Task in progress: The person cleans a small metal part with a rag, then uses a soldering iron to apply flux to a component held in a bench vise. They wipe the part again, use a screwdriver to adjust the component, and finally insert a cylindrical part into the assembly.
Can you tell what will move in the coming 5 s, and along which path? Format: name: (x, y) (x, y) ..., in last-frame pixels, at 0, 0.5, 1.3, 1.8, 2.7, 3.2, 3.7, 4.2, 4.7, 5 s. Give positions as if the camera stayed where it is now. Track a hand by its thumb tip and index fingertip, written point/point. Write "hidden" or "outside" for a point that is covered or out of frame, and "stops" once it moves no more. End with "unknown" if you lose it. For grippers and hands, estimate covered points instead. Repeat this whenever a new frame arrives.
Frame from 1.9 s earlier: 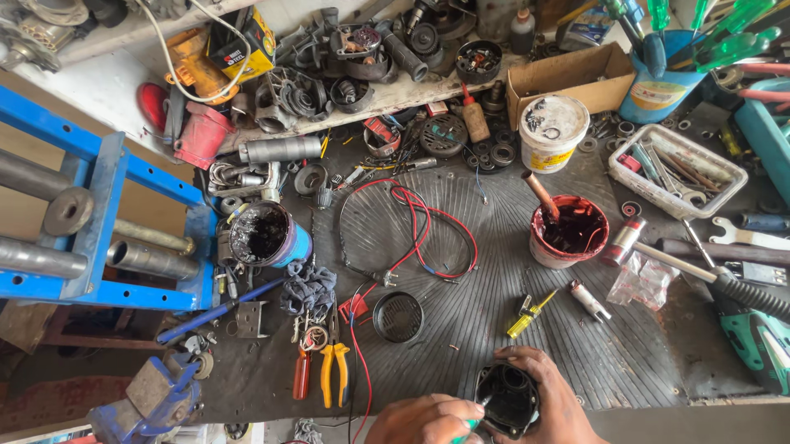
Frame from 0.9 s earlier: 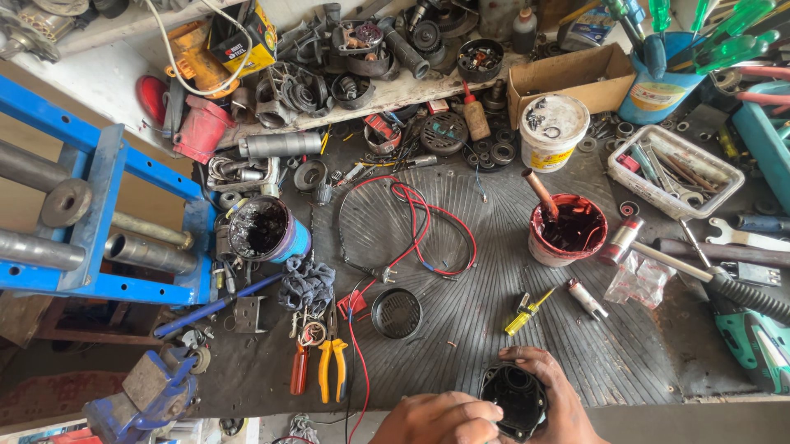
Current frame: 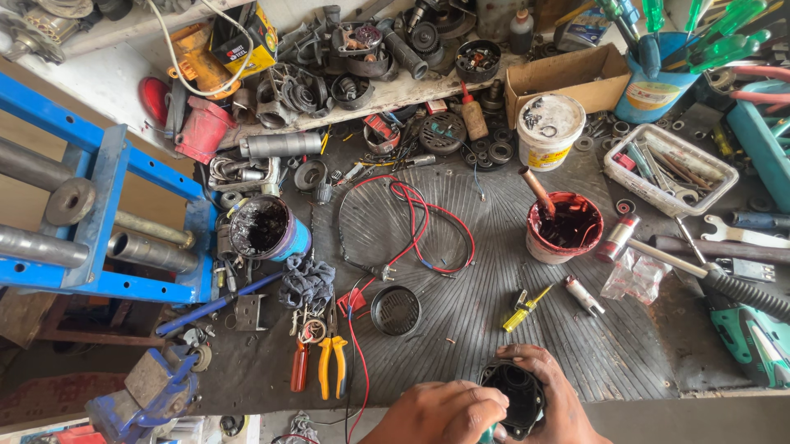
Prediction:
dark metal gear housing: (513, 398) (516, 398) (520, 403) (518, 401) (518, 415) (516, 418) (520, 420) (519, 416) (544, 392) (534, 388)
green-handled screwdriver: (489, 433) (476, 433) (503, 442) (468, 407) (496, 440) (474, 429) (488, 443) (460, 401) (481, 315) (467, 324)
left hand: (490, 433)/(487, 408) (479, 437)/(477, 408) (498, 436)/(502, 414) (466, 423)/(475, 388) (486, 443)/(500, 419) (468, 438)/(484, 408) (478, 442)/(498, 421) (450, 414)/(456, 387) (469, 314)/(462, 307) (452, 275)/(452, 277)
right hand: (493, 428)/(519, 362) (493, 429)/(517, 364) (491, 431)/(521, 364) (495, 429)/(525, 364) (491, 439)/(515, 370) (490, 433)/(519, 370) (492, 440)/(524, 370) (494, 434)/(532, 369) (515, 403)/(566, 350) (511, 391)/(562, 339)

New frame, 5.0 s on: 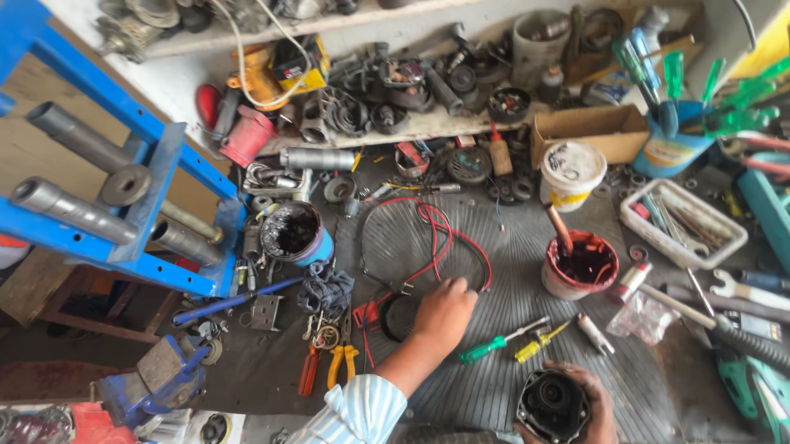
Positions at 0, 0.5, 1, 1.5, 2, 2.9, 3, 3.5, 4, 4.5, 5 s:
dark metal gear housing: (553, 405) (496, 362) (475, 363) (258, 402) (183, 397) (191, 389) (204, 378) stops
left hand: (466, 302)/(466, 304) (479, 301)/(474, 299) (439, 326)/(445, 313) outside outside outside outside (23, 420)/outside (16, 418)/outside (39, 420)/outside outside
right hand: (518, 421)/(572, 374) (481, 388)/(501, 325) (451, 395)/(475, 330) (258, 436)/(230, 378) (183, 404)/(149, 374) (185, 429)/(164, 365) (164, 433)/(154, 363) (32, 393)/(42, 336) (27, 398)/(30, 339) (70, 399)/(59, 350) (245, 390)/(213, 337)

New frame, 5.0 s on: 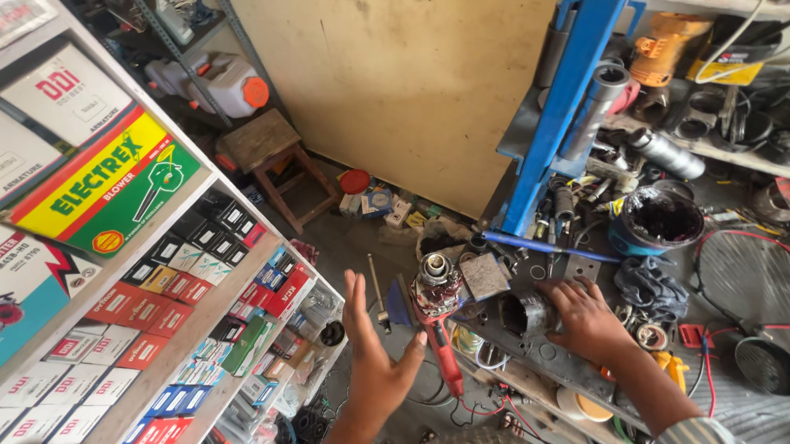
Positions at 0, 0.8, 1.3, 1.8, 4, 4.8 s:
red and black power cable: (716, 290) outside outside outside (668, 371) (668, 371)
left hand: (421, 335)/(358, 280) (543, 433)/(558, 400) (710, 441)/(713, 379) (745, 320)/(720, 334) outside outside
right hand: (545, 340)/(537, 276) (736, 325)/(744, 307) outside unknown

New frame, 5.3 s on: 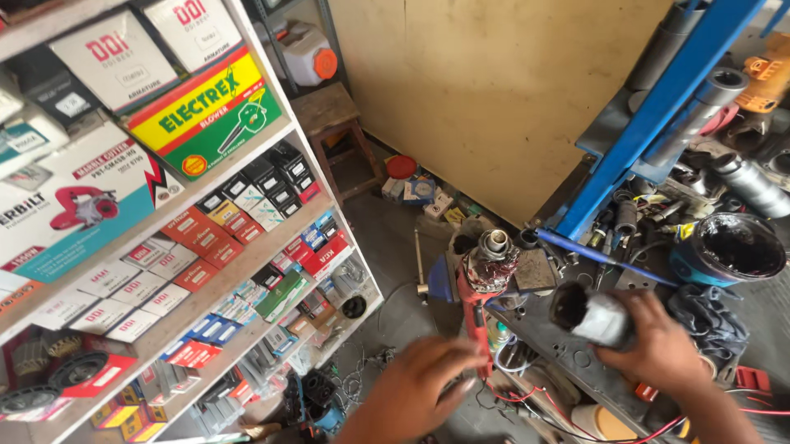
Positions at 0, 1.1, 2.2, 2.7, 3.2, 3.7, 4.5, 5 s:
dark metal gear housing: (595, 317) (548, 195) (508, 239) (511, 239) (507, 231) (516, 236) (516, 234) (511, 242)
left hand: (470, 391)/(480, 360) (546, 256)/(533, 144) (487, 236)/(509, 193) (486, 233)/(507, 188) (494, 233)/(508, 172) (528, 234)/(524, 191) (539, 239)/(533, 213) (531, 260)/(534, 214)
right hand: (592, 347)/(614, 284) (554, 191)/(554, 154) (510, 229)/(519, 204) (513, 227)/(524, 204) (498, 234)/(518, 210) (511, 254)/(514, 224) (508, 264)/(511, 234) (531, 296)/(533, 263)

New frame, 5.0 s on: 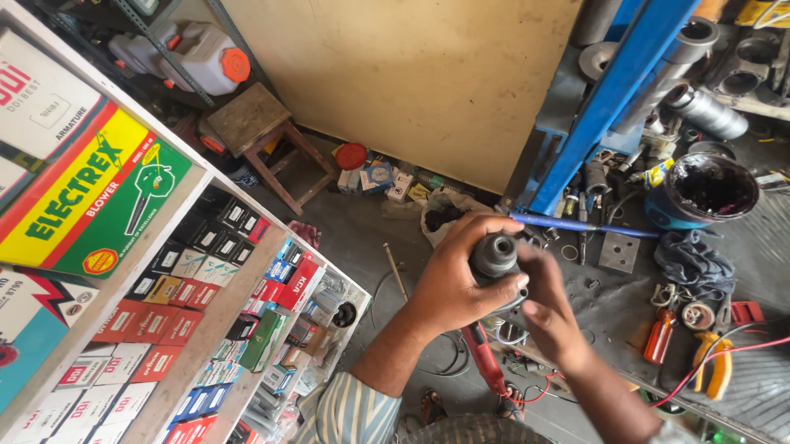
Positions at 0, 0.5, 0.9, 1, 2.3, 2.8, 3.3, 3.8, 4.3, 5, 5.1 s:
dark metal gear housing: (495, 265) (493, 267) (490, 269) (491, 271) (491, 271) (491, 273) (495, 270) (493, 275) (489, 281) stops
blue-grey rag: (694, 263) (694, 263) (694, 263) (694, 263) (694, 263) (694, 263) (694, 263) (694, 263) (694, 263) outside outside
left hand: (523, 282)/(514, 229) (519, 283)/(512, 206) (514, 286)/(501, 204) (513, 287)/(500, 203) (515, 286)/(502, 202) (519, 288)/(507, 207) (521, 285)/(509, 204) (515, 282)/(500, 207) (514, 356)/(498, 349) outside outside
right hand: (526, 305)/(519, 263) (472, 330)/(460, 330) (470, 329)/(458, 331) (471, 329)/(459, 331) (475, 328)/(460, 331) (471, 325)/(457, 333) (477, 318)/(458, 325) (488, 349)/(497, 326) (590, 392)/(597, 365) outside outside

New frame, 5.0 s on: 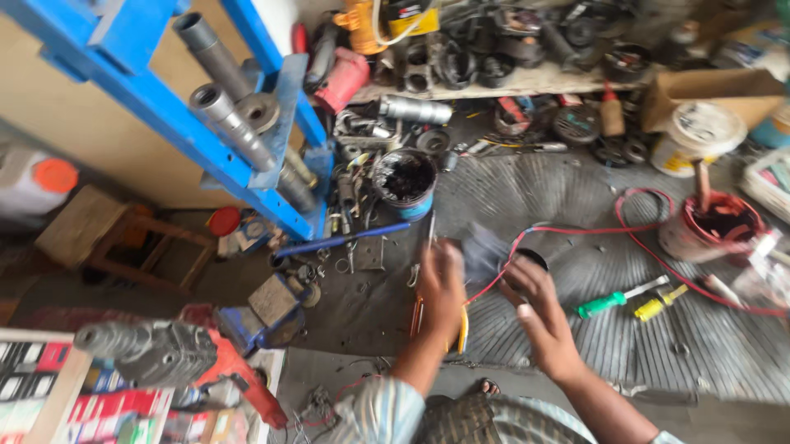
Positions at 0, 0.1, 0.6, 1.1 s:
blue-grey rag: (483, 257) (523, 256) (527, 244) (519, 242)
left hand: (456, 248)/(466, 246) (506, 284)/(514, 259) (468, 302)/(460, 285) (421, 327)/(406, 318)
right hand: (509, 305)/(514, 273) (520, 275)/(528, 248) (548, 211)/(508, 218) (653, 237)/(701, 209)

